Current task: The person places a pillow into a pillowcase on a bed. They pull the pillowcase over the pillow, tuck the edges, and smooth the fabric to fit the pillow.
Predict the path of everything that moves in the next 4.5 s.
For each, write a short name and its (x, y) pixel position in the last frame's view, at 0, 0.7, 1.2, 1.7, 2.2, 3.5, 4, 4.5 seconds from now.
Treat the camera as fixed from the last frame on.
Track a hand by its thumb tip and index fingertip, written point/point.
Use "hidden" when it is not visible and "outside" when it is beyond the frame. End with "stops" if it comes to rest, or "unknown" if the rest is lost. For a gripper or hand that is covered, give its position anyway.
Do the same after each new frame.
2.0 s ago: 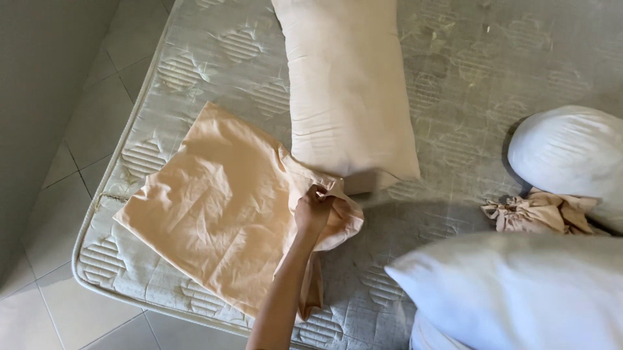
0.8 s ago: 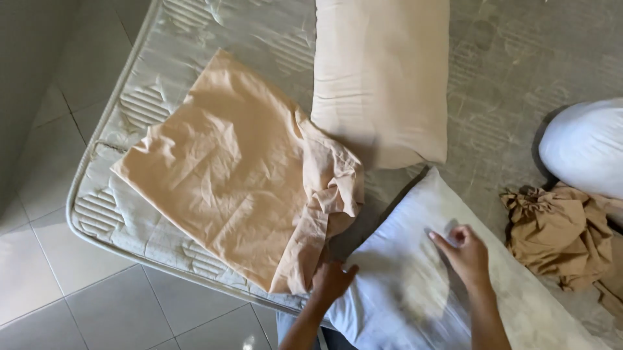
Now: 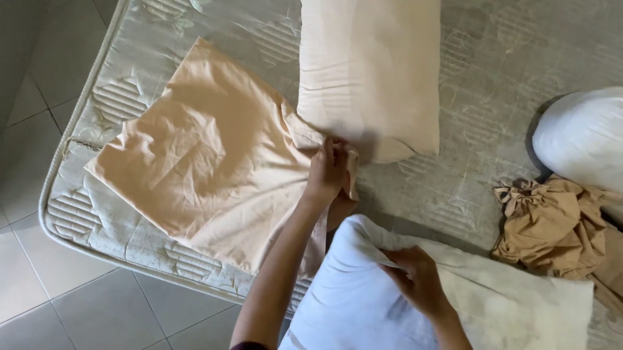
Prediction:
white stained pillow: (438, 297) (423, 276) (431, 252) (437, 265) (417, 263) (345, 231) (321, 261) (306, 266)
peach pillowcase: (224, 163) (223, 172) (253, 154) (251, 167) (243, 180) (207, 131) (255, 138) (255, 145)
left hand: (350, 153)/(345, 148) (309, 198)/(310, 173) (276, 258)/(280, 258) (301, 259)/(301, 258) (306, 284)/(301, 279) (269, 206)/(242, 198) (295, 219)/(289, 210) (356, 185)/(354, 182)
right hand: (378, 266)/(378, 254) (376, 196)/(369, 183) (334, 263)/(338, 219) (351, 279)/(354, 272) (329, 282)/(327, 253) (407, 216)/(424, 223) (398, 315)/(402, 313) (371, 189)/(376, 175)

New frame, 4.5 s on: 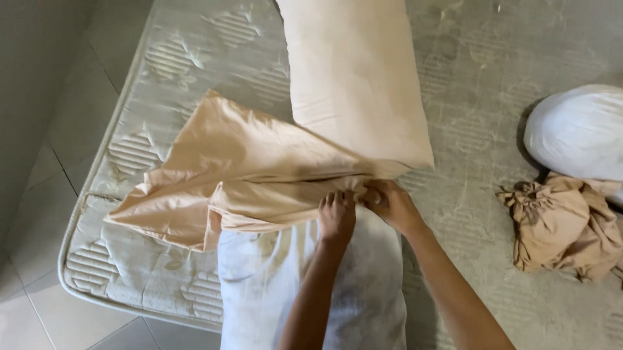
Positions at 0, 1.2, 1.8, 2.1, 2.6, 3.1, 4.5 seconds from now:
white stained pillow: (311, 282) (302, 285) (323, 293) (317, 316) (327, 303) (340, 289) (321, 269)
peach pillowcase: (248, 175) (260, 172) (279, 175) (282, 185) (286, 185) (294, 181) (287, 171)
left hand: (350, 199)/(348, 195) (357, 231)/(356, 217) (273, 237)/(277, 228) (286, 266)/(254, 246) (275, 289)/(272, 273) (281, 289)/(259, 281) (337, 248)/(345, 269)
right hand: (363, 201)/(367, 187) (398, 234)/(393, 230) (389, 235)/(383, 217) (324, 277)/(318, 278) (272, 255)/(272, 254) (288, 281)/(287, 271) (395, 218)/(387, 222)

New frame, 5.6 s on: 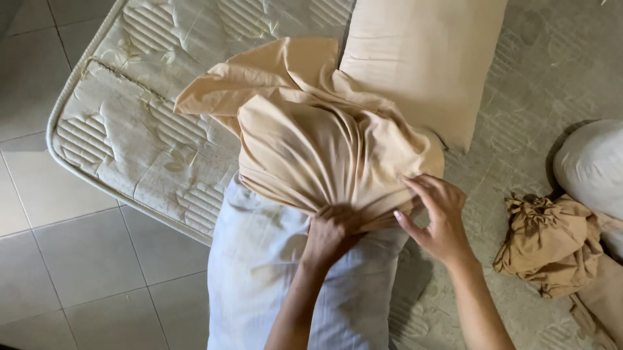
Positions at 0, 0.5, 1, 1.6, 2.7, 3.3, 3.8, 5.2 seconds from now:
white stained pillow: (307, 248) (309, 255) (309, 258) (312, 265) (308, 254) (302, 244) (296, 232) (300, 233)
peach pillowcase: (321, 131) (323, 140) (326, 147) (330, 153) (318, 142) (298, 129) (301, 127) (318, 134)
left hand: (364, 232)/(361, 221) (358, 243)/(355, 244) (263, 197)/(267, 184) (283, 228)/(278, 219) (279, 253)/(265, 252) (230, 234)/(227, 228) (376, 257)/(334, 240) (360, 212)/(364, 198)
right hand: (392, 214)/(399, 185) (374, 212)/(379, 187) (371, 234)/(371, 234) (314, 249)/(315, 246) (256, 179)/(261, 170) (307, 190)/(301, 173) (364, 209)/(362, 204) (414, 203)/(410, 199)

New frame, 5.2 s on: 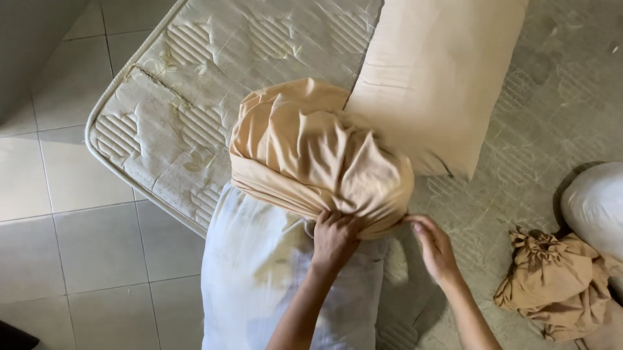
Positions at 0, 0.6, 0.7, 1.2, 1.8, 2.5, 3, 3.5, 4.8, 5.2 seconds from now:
white stained pillow: (297, 253) (298, 258) (298, 259) (299, 263) (300, 258) (348, 258) (333, 241) (277, 238) (276, 258) (288, 258)
peach pillowcase: (319, 157) (313, 162) (313, 163) (316, 169) (321, 153) (371, 157) (324, 143) (280, 137) (297, 158) (286, 166)
left hand: (357, 235)/(361, 222) (351, 245)/(349, 235) (356, 250)/(356, 241) (336, 254)/(331, 235) (269, 191)/(274, 177) (306, 200)/(297, 184) (273, 199)/(278, 193) (223, 228)/(213, 198) (238, 237)/(230, 208) (225, 228)/(219, 236)
right hand: (410, 230)/(407, 225) (406, 189)/(401, 190) (425, 169)/(396, 168) (413, 194)/(396, 190) (369, 228)/(369, 224) (400, 253)/(395, 249) (217, 289)/(241, 288) (264, 221)/(257, 208) (259, 220)/(250, 198) (288, 215)/(283, 213)

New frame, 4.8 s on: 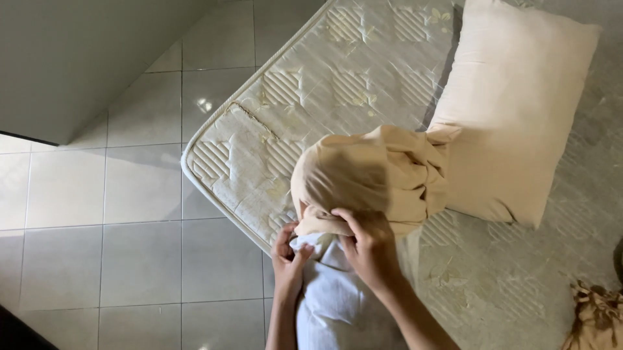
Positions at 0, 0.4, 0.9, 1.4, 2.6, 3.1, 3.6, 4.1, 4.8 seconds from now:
white stained pillow: (350, 267) (353, 271) (337, 269) (335, 267) (358, 269) (356, 265) (358, 269) (359, 276) (370, 271)
peach pillowcase: (370, 180) (350, 188) (339, 187) (343, 185) (385, 188) (387, 184) (391, 184) (409, 189) (426, 189)
left hand: (311, 249)/(301, 224) (291, 242)/(287, 250) (298, 249)/(273, 229) (272, 236)/(274, 238) (386, 270)/(385, 255) (345, 174)/(319, 173) (331, 205)/(325, 220) (329, 185)/(334, 195) (388, 206)/(384, 207)
right hand: (338, 232)/(335, 212) (351, 232)/(349, 229) (368, 260)/(359, 255) (358, 231)/(356, 240) (397, 209)/(405, 196) (394, 255)/(389, 250) (368, 220)/(366, 214) (354, 179)/(365, 177) (420, 153)/(420, 156)

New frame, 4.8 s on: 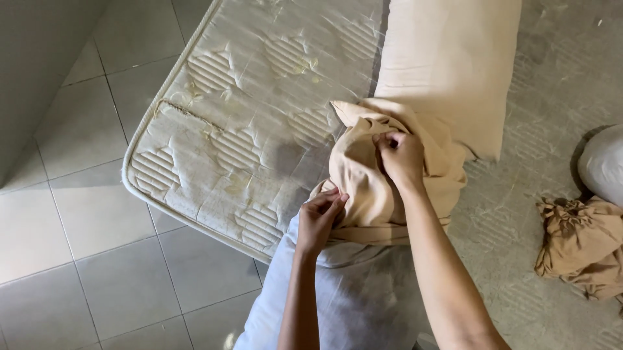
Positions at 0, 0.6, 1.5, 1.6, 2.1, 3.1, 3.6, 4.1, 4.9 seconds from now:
white stained pillow: (341, 272) (347, 260) (330, 254) (325, 249) (327, 260) (341, 270) (349, 266) (346, 257) (332, 243)
peach pillowcase: (387, 175) (371, 173) (341, 164) (345, 171) (341, 179) (364, 180) (379, 167) (363, 164) (347, 161)
left hand: (349, 201)/(346, 201) (306, 201)/(308, 204) (372, 227)/(368, 199) (366, 227)/(371, 201) (366, 257)/(371, 239) (284, 172)/(284, 181) (335, 207)/(335, 217) (317, 207)/(313, 209) (278, 183)/(272, 184)
right hand: (377, 136)/(378, 139) (387, 196)/(388, 179) (412, 207)/(404, 201) (395, 252)/(389, 246) (375, 197)/(373, 190) (343, 261)/(333, 255) (316, 161)/(321, 155) (326, 204)/(311, 187) (427, 183)/(437, 165)

